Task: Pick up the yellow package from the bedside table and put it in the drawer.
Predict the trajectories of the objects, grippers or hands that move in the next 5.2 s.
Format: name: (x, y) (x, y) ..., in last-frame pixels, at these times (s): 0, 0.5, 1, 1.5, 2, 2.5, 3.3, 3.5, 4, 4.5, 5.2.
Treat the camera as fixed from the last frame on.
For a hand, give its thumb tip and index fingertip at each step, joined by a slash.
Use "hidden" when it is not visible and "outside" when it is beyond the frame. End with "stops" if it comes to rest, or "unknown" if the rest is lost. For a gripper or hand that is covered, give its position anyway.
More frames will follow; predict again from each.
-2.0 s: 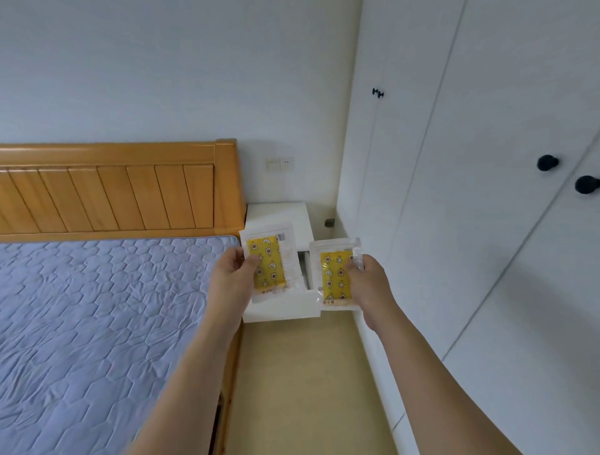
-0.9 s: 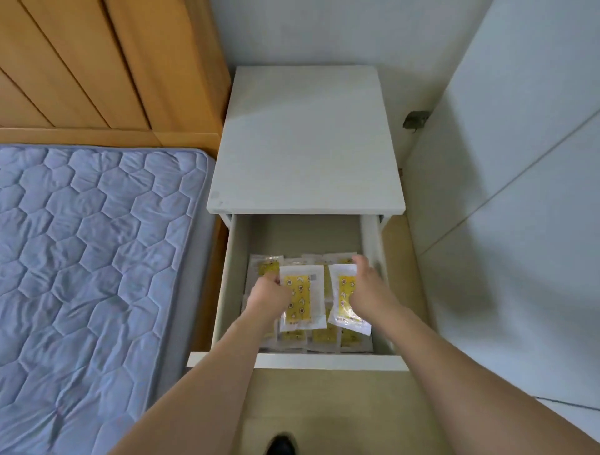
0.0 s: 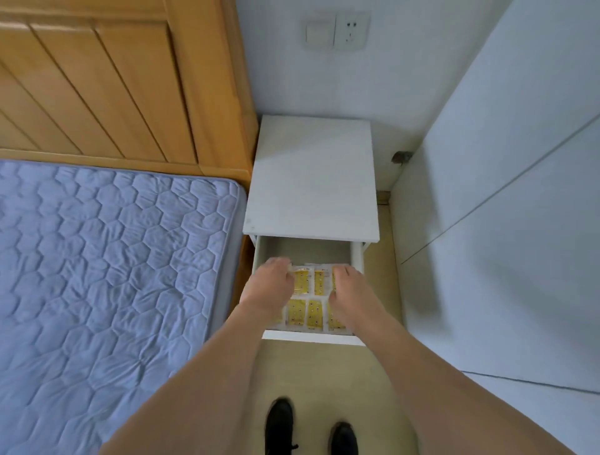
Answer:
left hand: (288, 268)/(290, 263) (67, 419)/(50, 364) unknown
right hand: (339, 290)/(334, 270) (198, 379)/(187, 313) unknown

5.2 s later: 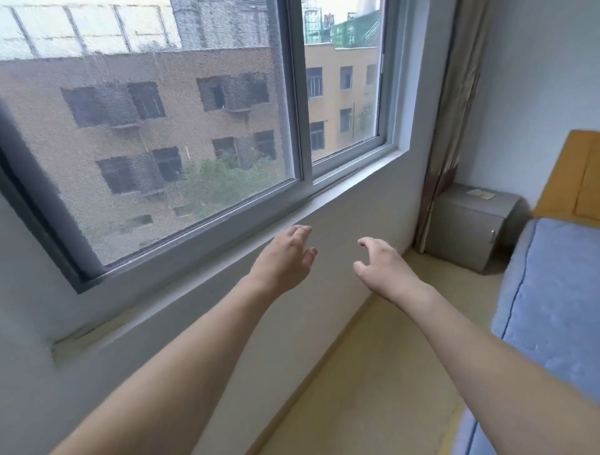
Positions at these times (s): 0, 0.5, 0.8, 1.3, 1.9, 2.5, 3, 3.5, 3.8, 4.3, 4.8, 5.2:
yellow packet in white wrapper: (476, 192) (476, 192) (476, 192) (476, 192) (476, 192) (476, 192) (477, 193) (472, 192) (472, 193) (479, 194) (536, 163) (584, 167)
yellow packet in white wrapper: (487, 195) (487, 195) (487, 195) (487, 195) (487, 195) (487, 195) (486, 194) (484, 197) (488, 195) (499, 187) (545, 164) (557, 170)
left hand: (313, 245)/(308, 223) (358, 173)/(359, 163) (396, 157)/(397, 151) (433, 139)/(434, 135) (466, 134)/(466, 133) (480, 149)/(476, 152) (481, 192)/(472, 189) (477, 191)/(467, 190) (475, 193)/(468, 190) (482, 191)/(481, 192) (539, 159)/(538, 159) (583, 160)/(586, 161)
right hand: (358, 261)/(360, 240) (386, 188)/(392, 178) (423, 169)/(430, 161) (454, 149)/(459, 145) (485, 138)/(494, 136) (498, 154)/(502, 156) (489, 192)/(494, 197) (485, 195)/(488, 198) (493, 193)/(493, 194) (506, 186)/(505, 186) (553, 162)/(557, 163) (563, 168)/(568, 170)

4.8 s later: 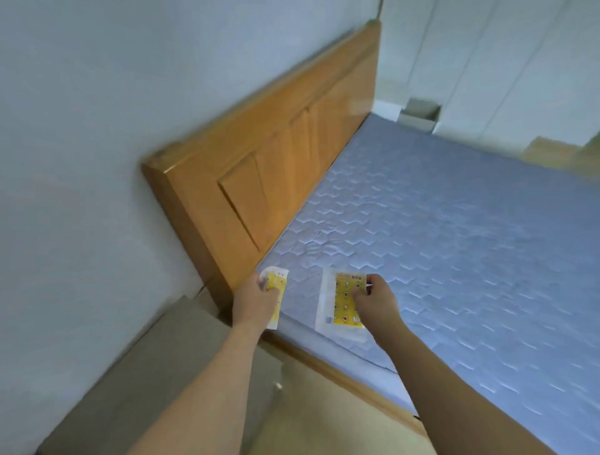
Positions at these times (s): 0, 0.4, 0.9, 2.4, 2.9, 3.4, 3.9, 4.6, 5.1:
yellow packet in white wrapper: (274, 296) outside outside hidden outside outside outside outside outside
yellow packet in white wrapper: (343, 302) outside outside hidden outside outside outside outside outside
left hand: (274, 289)/(269, 290) outside outside unknown
right hand: (358, 289)/(355, 282) outside outside unknown

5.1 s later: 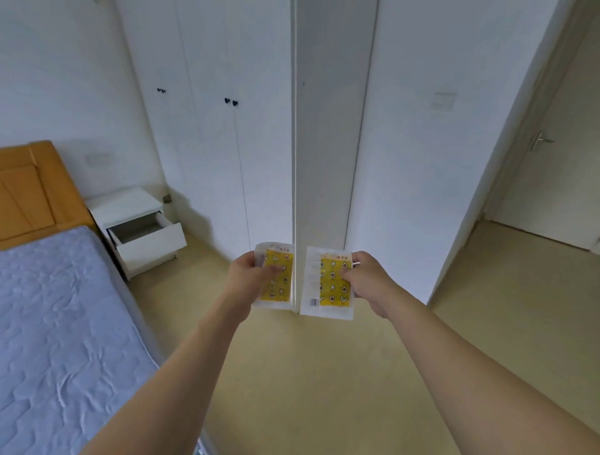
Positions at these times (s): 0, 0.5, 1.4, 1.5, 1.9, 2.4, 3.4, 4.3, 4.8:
yellow packet in white wrapper: (275, 275) (228, 201) (131, 161) (128, 158) (115, 156) (122, 200) (138, 250) (139, 250) hidden
yellow packet in white wrapper: (329, 282) (257, 203) (156, 161) (152, 158) (141, 162) (141, 203) (149, 247) (149, 247) hidden
left hand: (281, 268)/(278, 260) (230, 197)/(227, 195) (131, 161)/(127, 158) (128, 157)/(125, 155) (112, 152)/(111, 154) (121, 198)/(120, 198) (137, 249)/(135, 249) (135, 246)/(134, 246) (144, 232)/(138, 234)
right hand: (343, 270)/(340, 262) (265, 198)/(262, 194) (161, 157)/(158, 156) (156, 155)/(154, 154) (145, 156)/(145, 160) (145, 199)/(142, 198) (151, 244)/(149, 245) (149, 241)/(150, 241) (147, 232)/(147, 231)

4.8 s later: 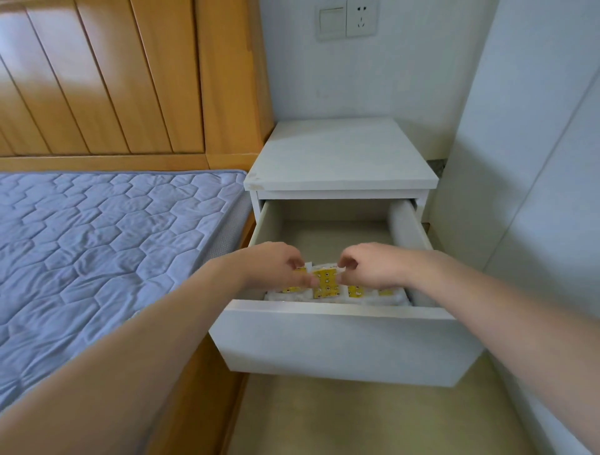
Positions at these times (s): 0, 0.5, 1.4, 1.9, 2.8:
white nightstand drawer: (342, 298) (345, 300) (342, 263) (339, 248) (337, 230)
left hand: (322, 280)/(307, 267) (305, 320)/(306, 246) (313, 252)/(300, 178) (315, 226)/(300, 165) (303, 207)/(300, 174)
right hand: (334, 277)/(340, 267) (368, 323)/(360, 261) (355, 255)/(359, 168) (351, 227)/(365, 157) (354, 209)/(365, 174)

